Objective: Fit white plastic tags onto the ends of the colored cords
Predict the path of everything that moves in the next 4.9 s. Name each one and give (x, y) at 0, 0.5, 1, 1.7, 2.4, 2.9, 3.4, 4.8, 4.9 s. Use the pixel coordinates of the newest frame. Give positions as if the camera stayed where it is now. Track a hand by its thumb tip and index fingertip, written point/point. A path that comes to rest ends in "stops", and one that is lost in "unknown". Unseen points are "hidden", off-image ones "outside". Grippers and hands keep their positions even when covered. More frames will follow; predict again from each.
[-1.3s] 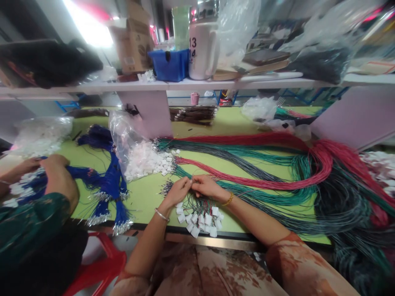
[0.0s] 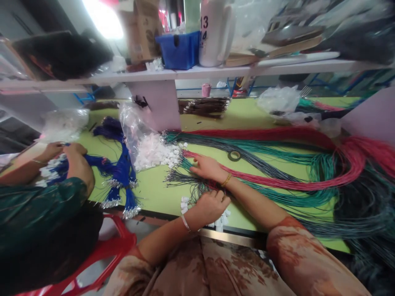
left hand: (223, 205)/(224, 203) (190, 186)/(195, 180) (193, 183)/(195, 179) (172, 171)/(175, 168) (177, 164)/(177, 164) (183, 167)/(182, 168) (182, 168)/(181, 170) (183, 166)/(183, 166) (183, 166)/(183, 166)
right hand: (194, 166)/(198, 162) (198, 174)/(199, 173) (194, 172)/(195, 171) (191, 176)/(192, 180) (185, 170)/(187, 172) (185, 173)/(188, 175) (191, 166)/(193, 168) (193, 171)/(193, 172) (193, 172)/(193, 173)

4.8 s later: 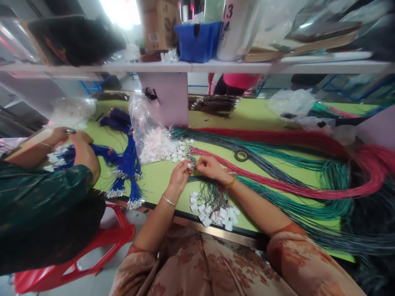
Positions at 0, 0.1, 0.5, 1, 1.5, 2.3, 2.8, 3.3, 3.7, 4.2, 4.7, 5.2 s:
left hand: (189, 162)/(189, 162) (189, 162)/(189, 161) (193, 163)/(193, 161) (191, 162)/(191, 162) (191, 164)/(192, 163) (191, 164)/(192, 163) (192, 164)/(192, 163) (190, 162)/(191, 161) (190, 162)/(191, 161) (192, 163)/(193, 162) (216, 186)/(220, 181) (180, 160)/(179, 159)
right hand: (199, 168)/(198, 169) (199, 168)/(198, 169) (196, 167)/(198, 171) (202, 152)/(203, 155) (205, 150)/(206, 152) (210, 147)/(209, 148) (202, 141)/(201, 143) (197, 162)/(198, 163) (199, 167)/(199, 167) (196, 168)/(198, 170) (198, 164)/(199, 167) (193, 170)/(192, 170)

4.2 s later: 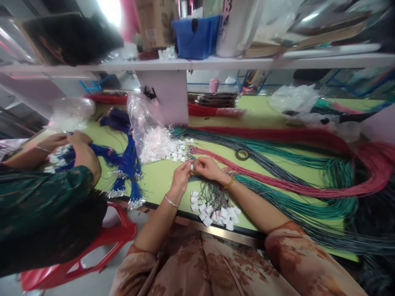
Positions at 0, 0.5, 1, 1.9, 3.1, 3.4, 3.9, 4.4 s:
left hand: (192, 163)/(193, 161) (216, 186)/(220, 180) (180, 160)/(179, 159) (186, 158)/(185, 157) (187, 165)/(186, 162) (188, 165)/(186, 163) (188, 163)/(187, 162) (186, 162)/(185, 161)
right hand: (196, 168)/(198, 169) (197, 163)/(199, 166) (193, 170)/(192, 170) (194, 162)/(196, 164) (197, 160)/(199, 162) (200, 161)/(201, 163) (198, 155)/(198, 158) (193, 162)/(194, 163)

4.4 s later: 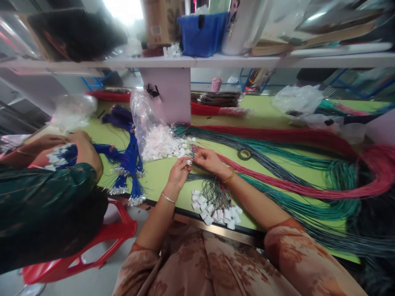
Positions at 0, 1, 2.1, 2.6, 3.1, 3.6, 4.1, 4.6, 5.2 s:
white plastic tag: hidden hidden hidden hidden hidden hidden (184, 158) (185, 160) (191, 164)
left hand: (188, 160)/(187, 159) (192, 160)/(190, 161) (191, 160)/(191, 160) (194, 161)/(192, 162) (222, 190)/(225, 188) (179, 158)/(179, 156) (182, 155)/(182, 155) (186, 157)/(186, 157) (192, 160)/(191, 161)
right hand: (195, 160)/(196, 161) (198, 155)/(198, 157) (197, 163)/(199, 166) (197, 164)/(201, 168) (195, 176)/(196, 177) (198, 171)/(197, 172) (189, 160)/(190, 163) (194, 162)/(196, 166) (194, 166)/(198, 170)

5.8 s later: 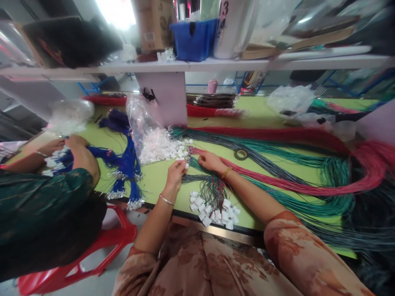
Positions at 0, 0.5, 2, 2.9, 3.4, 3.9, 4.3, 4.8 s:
left hand: (187, 161)/(187, 163) (186, 161)/(186, 162) (189, 161)/(189, 162) (187, 161)/(187, 161) (188, 161)/(187, 162) (189, 161)/(189, 163) (229, 206)/(231, 198) (178, 162)/(177, 160)
right hand: (200, 160)/(202, 162) (191, 156)/(191, 157) (197, 150)/(196, 153) (195, 164)/(196, 167) (195, 166)/(195, 168) (194, 167)/(196, 170) (191, 173)/(194, 173) (193, 170)/(192, 173)

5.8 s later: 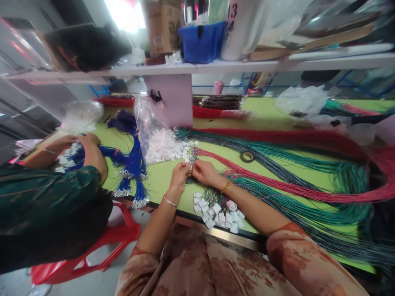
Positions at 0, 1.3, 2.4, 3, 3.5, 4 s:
right hand: (193, 169)/(195, 172) (193, 160)/(194, 163) (197, 167)/(199, 171) (207, 150)/(207, 152) (211, 149)/(210, 149) (194, 154)/(194, 154)

